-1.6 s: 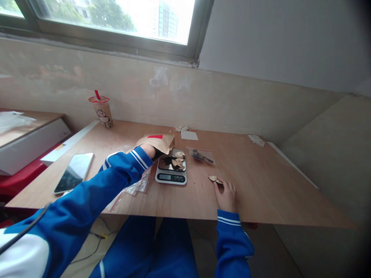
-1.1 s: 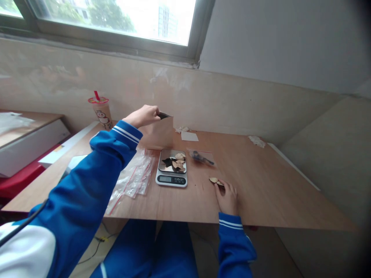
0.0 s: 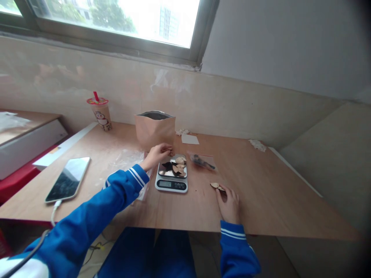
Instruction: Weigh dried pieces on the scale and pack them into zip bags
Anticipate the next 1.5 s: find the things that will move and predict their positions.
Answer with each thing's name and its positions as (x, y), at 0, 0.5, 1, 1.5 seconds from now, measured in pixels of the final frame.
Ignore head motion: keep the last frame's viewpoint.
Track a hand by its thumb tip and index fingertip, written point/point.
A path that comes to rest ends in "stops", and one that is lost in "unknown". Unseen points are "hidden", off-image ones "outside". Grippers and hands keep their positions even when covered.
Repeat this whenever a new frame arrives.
left hand: (172, 151)/(173, 148) (167, 153)/(169, 152) (148, 153)/(152, 153) (148, 120)/(151, 119)

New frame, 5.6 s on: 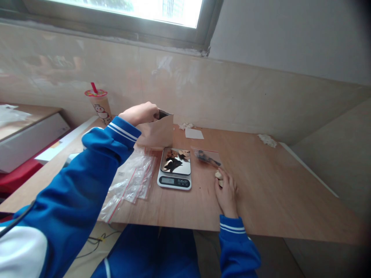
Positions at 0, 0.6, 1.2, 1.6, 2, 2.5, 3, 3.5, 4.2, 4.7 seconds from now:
clear zip bag with red seal: hidden hidden hidden hidden hidden hidden hidden hidden (120, 189) (144, 187)
flat pale dried slice: (221, 183) (222, 183) (224, 184) (223, 183) (220, 187) (221, 188) (179, 163) stops
dark dried peel piece: hidden (161, 106) (170, 166) (166, 172) (165, 171) (149, 172) (148, 171) (175, 199) (230, 180) (230, 180)
left hand: (156, 118)/(157, 120) (159, 105)/(159, 103) (169, 164)/(167, 165) (165, 169)/(166, 168) (159, 172)/(160, 169) (143, 175)/(144, 171) (142, 175)/(142, 171) (163, 201)/(170, 195) (129, 188)/(123, 191) (144, 195)/(142, 203)
right hand: (218, 179)/(219, 169) (216, 179)/(228, 169) (222, 182)/(228, 174) (226, 182)/(228, 176) (221, 183)/(222, 178) (218, 186)/(220, 180) (195, 166)/(195, 163) (165, 200)/(167, 188) (218, 224)/(224, 212) (152, 202)/(149, 206)

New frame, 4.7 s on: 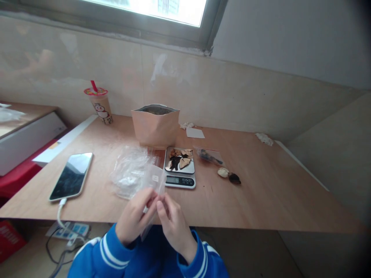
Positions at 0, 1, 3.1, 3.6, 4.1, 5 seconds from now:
clear zip bag with red seal: (152, 188) (159, 159) (155, 160) (154, 159) stops
bunch of mixed dried pieces: (175, 160) (175, 160) (158, 158) (155, 160) stops
left hand: (153, 196)/(151, 203) (150, 150)/(149, 157) (142, 150)/(148, 154) unknown
right hand: (162, 202)/(157, 206) (184, 164)/(184, 162) (156, 162)/(155, 169) (178, 150)/(170, 146) (177, 150)/(174, 146) (187, 156)/(186, 152)

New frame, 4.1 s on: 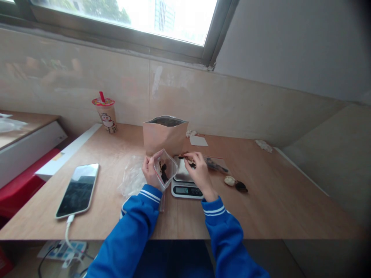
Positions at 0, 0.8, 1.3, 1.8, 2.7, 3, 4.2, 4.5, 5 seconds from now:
clear zip bag with red seal: (163, 169) (165, 168) (164, 168) (178, 174) (183, 199) stops
bunch of mixed dried pieces: (163, 172) (164, 170) (164, 170) (177, 178) (184, 203) stops
right hand: (187, 160)/(184, 156) (195, 165)/(193, 161) (184, 154)/(187, 144) (186, 173)/(180, 165) (203, 187)/(198, 188) (206, 189)/(194, 189) (206, 189)/(200, 186) (202, 190)/(198, 187) (203, 190)/(200, 189)

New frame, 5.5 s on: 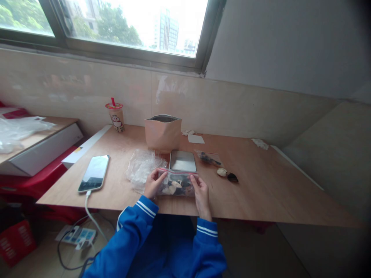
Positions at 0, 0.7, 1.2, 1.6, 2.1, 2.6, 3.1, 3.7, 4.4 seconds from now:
clear zip bag with red seal: (177, 183) (177, 184) (176, 184) (176, 186) (175, 186) (175, 186) (174, 185) (174, 186) (167, 185)
bunch of mixed dried pieces: (177, 186) (178, 188) (176, 187) (176, 189) (175, 189) (174, 189) (174, 188) (173, 190) (167, 189)
right hand: (191, 177)/(189, 176) (191, 176)/(188, 176) (187, 177)/(185, 175) (186, 178)/(185, 177) (184, 178)/(183, 176) (183, 177)/(182, 177) (180, 179)/(178, 176) (179, 180)/(178, 178) (172, 177)/(172, 180)

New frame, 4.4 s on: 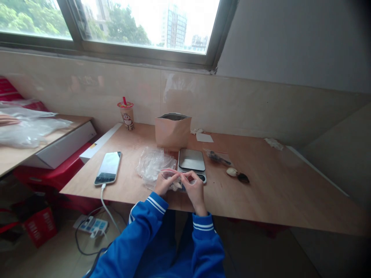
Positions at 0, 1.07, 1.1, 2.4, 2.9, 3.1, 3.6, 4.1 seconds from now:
clear zip bag with red seal: (178, 182) (225, 152) (227, 151) (226, 159) stops
dark dried peel piece: (243, 178) (243, 178) (243, 178) (241, 178) (205, 159) (196, 166) (183, 172) (186, 179)
bunch of mixed dried pieces: (177, 186) (223, 158) (226, 156) (226, 162) stops
left hand: (180, 174)/(180, 174) (165, 165)/(178, 175) (166, 166)/(179, 175) (173, 169)/(180, 177) (173, 168)/(179, 176) (173, 168)/(179, 176) (177, 168)/(182, 174) (165, 123)/(166, 111)
right hand: (182, 174)/(182, 178) (243, 140)/(239, 144) (243, 139)/(242, 144) (236, 178)/(237, 174) (204, 159)/(206, 155) (217, 171)/(215, 168) (204, 183)/(201, 175) (185, 176)/(182, 172)

